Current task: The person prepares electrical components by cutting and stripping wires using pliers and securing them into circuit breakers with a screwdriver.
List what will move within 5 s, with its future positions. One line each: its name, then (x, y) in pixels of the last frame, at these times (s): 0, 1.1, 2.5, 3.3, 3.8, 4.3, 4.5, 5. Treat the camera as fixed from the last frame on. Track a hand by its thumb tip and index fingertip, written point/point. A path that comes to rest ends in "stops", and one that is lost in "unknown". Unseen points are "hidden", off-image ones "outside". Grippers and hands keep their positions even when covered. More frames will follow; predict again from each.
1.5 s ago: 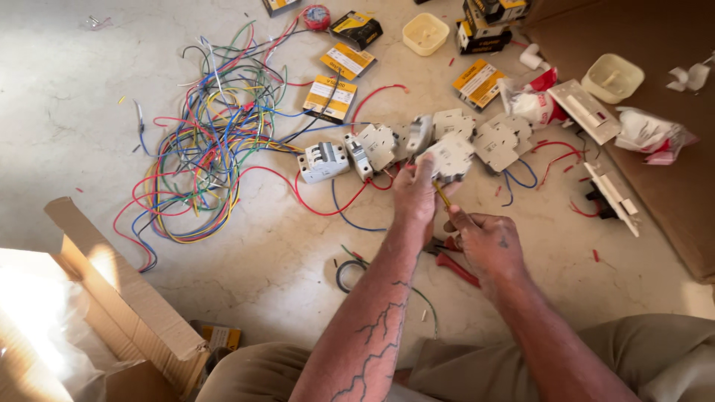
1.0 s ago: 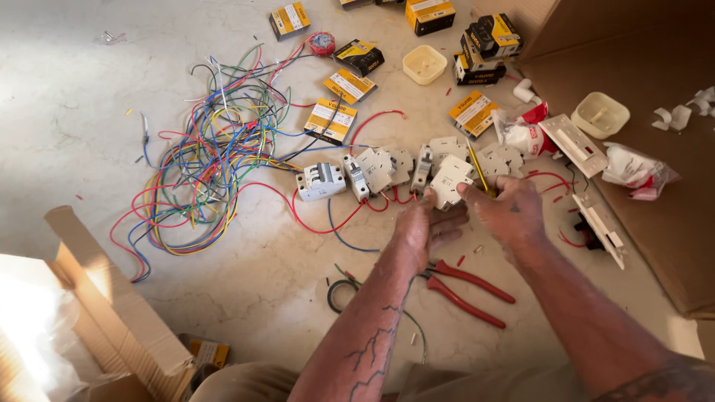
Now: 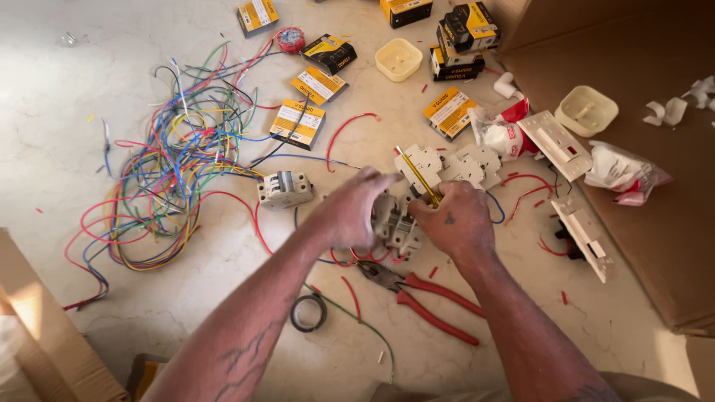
yellow screwdriver: (418, 176) (415, 178) (405, 178) (392, 180) (396, 177) (402, 163) stops
bunch of circuit breakers linked by red wires: (393, 221) (390, 208) (388, 208) (379, 218) (380, 218) (391, 206) stops
left hand: (374, 237)/(396, 177) (393, 232)/(410, 155) (387, 237)/(385, 180) (347, 271)/(355, 173) (360, 259)/(359, 187) (379, 237)/(383, 176) (374, 249)/(383, 181) (376, 243)/(378, 182)
right hand: (411, 206)/(431, 209) (402, 206)/(417, 181) (396, 206)/(399, 189) (380, 263)/(388, 178) (380, 255)/(385, 187) (384, 251)/(395, 182) (385, 257)/(398, 182) (384, 246)/(393, 182)

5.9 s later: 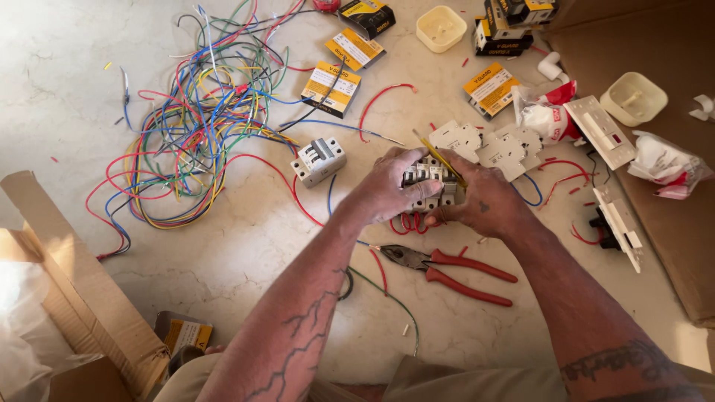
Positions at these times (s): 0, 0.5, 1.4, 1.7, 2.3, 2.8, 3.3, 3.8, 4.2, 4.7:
yellow screwdriver: (440, 159) (443, 160) (447, 164) (449, 164) (490, 184) (444, 199) (438, 200) (439, 201) (445, 201) (444, 194)
bunch of circuit breakers linked by red wires: (430, 184) (428, 186) (438, 187) (435, 186) (427, 164) stops
left hand: (439, 190)/(423, 152) (436, 189)/(428, 159) (454, 184)/(426, 162) (465, 198)/(432, 163) (447, 163)/(424, 144) stops
right hand: (431, 228)/(442, 152) (441, 233)/(446, 151) (437, 227)/(445, 156) (433, 218)/(442, 158) (475, 208)/(480, 197) (411, 210)/(414, 212) (409, 209)/(412, 215) (405, 214)/(404, 217) (401, 222)/(421, 213) (395, 222)/(431, 217)

